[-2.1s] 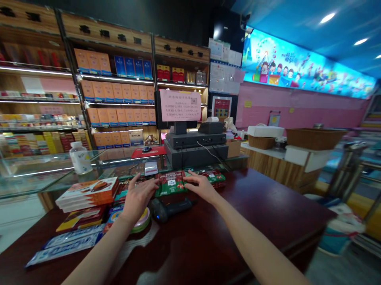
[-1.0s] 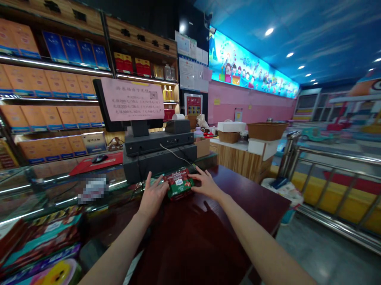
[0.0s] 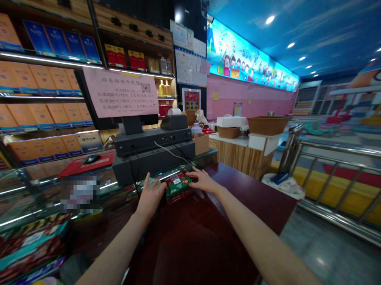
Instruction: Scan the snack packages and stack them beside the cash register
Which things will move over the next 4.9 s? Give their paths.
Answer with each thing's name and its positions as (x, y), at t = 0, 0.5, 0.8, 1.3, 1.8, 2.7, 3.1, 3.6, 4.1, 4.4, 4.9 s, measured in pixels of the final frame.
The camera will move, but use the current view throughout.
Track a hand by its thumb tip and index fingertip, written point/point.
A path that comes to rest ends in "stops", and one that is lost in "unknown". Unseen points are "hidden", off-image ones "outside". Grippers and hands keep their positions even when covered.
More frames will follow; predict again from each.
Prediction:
green and red snack package: (177, 184) (178, 183) (176, 184) (171, 188) stops
teal and red snack package: (32, 240) (32, 240) (32, 240) (32, 240) (32, 240) (32, 240) (41, 243) (53, 246) (51, 247) (44, 245) (72, 223)
left hand: (164, 188)/(166, 191) (163, 190)/(168, 191) (156, 194)/(164, 191) (129, 210)/(137, 208) (55, 250)/(71, 242) outside/(1, 271) outside/(5, 272) (3, 281)/(3, 267) outside/(14, 265) outside (24, 273)/(22, 241)
right hand: (190, 186)/(184, 176) (190, 185)/(185, 175) (192, 185)/(186, 174) (175, 197)/(166, 186) (130, 219)/(122, 207) (45, 257)/(40, 248) (44, 251)/(39, 253) (60, 250)/(61, 246) (57, 250)/(54, 249) (47, 258)/(48, 245) (99, 236)/(78, 222)

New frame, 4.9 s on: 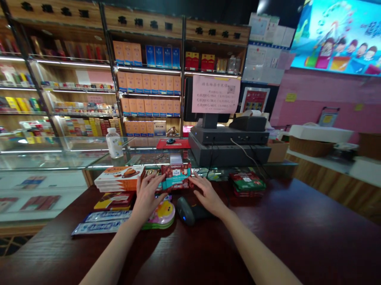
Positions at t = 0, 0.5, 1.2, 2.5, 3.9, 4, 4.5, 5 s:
teal and red snack package: (176, 177) (180, 179) (179, 184) (176, 186) (159, 181) (159, 181) (156, 181) (154, 182)
black handheld barcode scanner: (190, 212) (190, 212) (190, 212) (190, 212) (190, 212) (190, 212) (190, 198) (188, 196)
left hand: (164, 192)/(165, 175) (163, 190)/(169, 178) (165, 188)/(163, 187) (172, 196)/(168, 171) (152, 190)/(149, 171) (152, 190)/(149, 171) (148, 191)/(147, 171) (148, 191)/(147, 172)
right hand: (196, 192)/(187, 178) (200, 189)/(192, 180) (197, 188)/(197, 186) (185, 201)/(189, 172) (206, 224)/(193, 192) (205, 224)/(191, 194) (202, 208)/(190, 186) (198, 206)/(191, 178)

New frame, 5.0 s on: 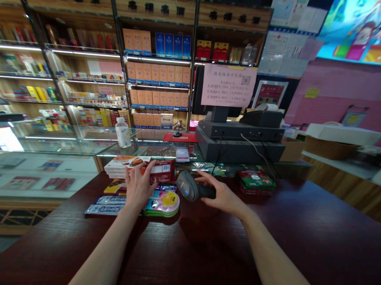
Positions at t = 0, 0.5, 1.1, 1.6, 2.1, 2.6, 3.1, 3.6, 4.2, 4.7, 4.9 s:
teal and red snack package: (161, 172) (161, 172) (161, 172) (162, 171) (175, 174) (182, 178) (184, 175) (184, 178) (185, 180) (204, 178) (222, 178)
black handheld barcode scanner: (193, 188) (193, 191) (196, 200) (198, 203) stops
left hand: (154, 180)/(154, 161) (154, 179)/(153, 162) (155, 180)/(152, 161) (155, 181)/(153, 161) (167, 183)/(167, 163) (176, 188)/(170, 163) (171, 178)/(170, 176) (167, 179)/(171, 179) (167, 179)/(171, 178) (189, 180)/(194, 179) (205, 180)/(210, 180)
right hand: (203, 199)/(197, 171) (203, 202)/(195, 173) (208, 211)/(197, 181) (208, 219)/(195, 184) (196, 181)/(195, 170) (194, 182)/(195, 181) (199, 177)/(200, 179) (203, 179)/(199, 177) (198, 196)/(198, 175) (218, 194)/(216, 173) (235, 194)/(233, 174)

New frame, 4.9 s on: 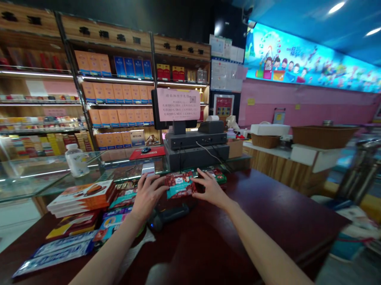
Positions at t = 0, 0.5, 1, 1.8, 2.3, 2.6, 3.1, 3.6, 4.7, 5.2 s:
teal and red snack package: (180, 184) (208, 177) (213, 175) stops
teal and red snack package: (125, 196) (125, 196) (125, 196) (125, 196) (125, 196) (125, 196) (125, 196) (125, 196) (132, 197) (135, 197)
left hand: (164, 190)/(169, 189) (196, 179)/(199, 180) (203, 175)/(205, 176) (203, 175)/(205, 176) (200, 176)/(205, 176) (197, 179)/(200, 179) (168, 186)/(169, 188) (131, 197)/(132, 197) (117, 209)/(127, 202) (120, 201)/(128, 196)
right hand: (193, 195)/(190, 179) (221, 184)/(217, 171) (224, 180)/(218, 168) (223, 179)/(218, 168) (225, 179)/(220, 168) (225, 180)/(219, 169) (196, 190)/(188, 179) (165, 196)/(159, 188) (147, 196)/(143, 197) (150, 198)/(145, 199)

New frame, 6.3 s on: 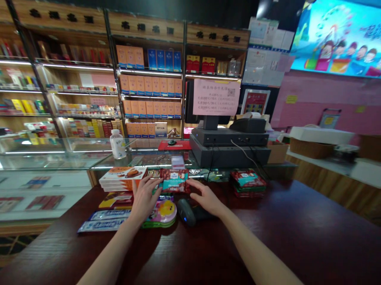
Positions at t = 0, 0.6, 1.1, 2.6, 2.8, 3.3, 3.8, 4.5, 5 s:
teal and red snack package: (174, 180) (181, 177) (183, 186) (179, 188) (177, 188) (167, 183) (160, 182) stops
black handheld barcode scanner: (192, 213) (192, 213) (192, 213) (192, 213) (192, 213) (192, 213) (192, 213) (190, 196) (188, 198)
left hand: (161, 188)/(163, 180) (164, 190)/(169, 178) (163, 192)/(169, 189) (172, 200)/(172, 173) (169, 197)/(170, 173) (159, 192)/(157, 172) (153, 191)/(150, 171) stops
right hand: (192, 196)/(184, 181) (202, 188)/(194, 176) (201, 191)/(196, 185) (191, 186)/(190, 178) (190, 187)/(189, 178) (195, 190)/(190, 182) (204, 226)/(191, 198) (200, 205)/(191, 185) (198, 208)/(190, 183)

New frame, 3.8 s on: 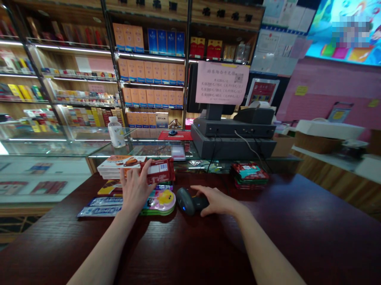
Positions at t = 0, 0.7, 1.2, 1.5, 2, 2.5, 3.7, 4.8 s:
teal and red snack package: (159, 171) (158, 172) (158, 172) (159, 171) (159, 171) (161, 171) (179, 175) (182, 177)
black handheld barcode scanner: (191, 203) (190, 186) (188, 188) (188, 188) (191, 198) stops
left hand: (152, 180)/(149, 160) (152, 181)/(149, 161) (152, 181)/(150, 162) (152, 180)/(151, 161) (152, 180)/(149, 161) (154, 180)/(150, 160) (162, 177)/(162, 165) (163, 180)/(167, 180)
right hand: (203, 215)/(191, 188) (200, 195)/(191, 175) (197, 198)/(191, 173) (197, 198)/(191, 172) (202, 209)/(191, 180) (194, 199)/(190, 178) (194, 175)/(194, 178) (196, 192)/(196, 171)

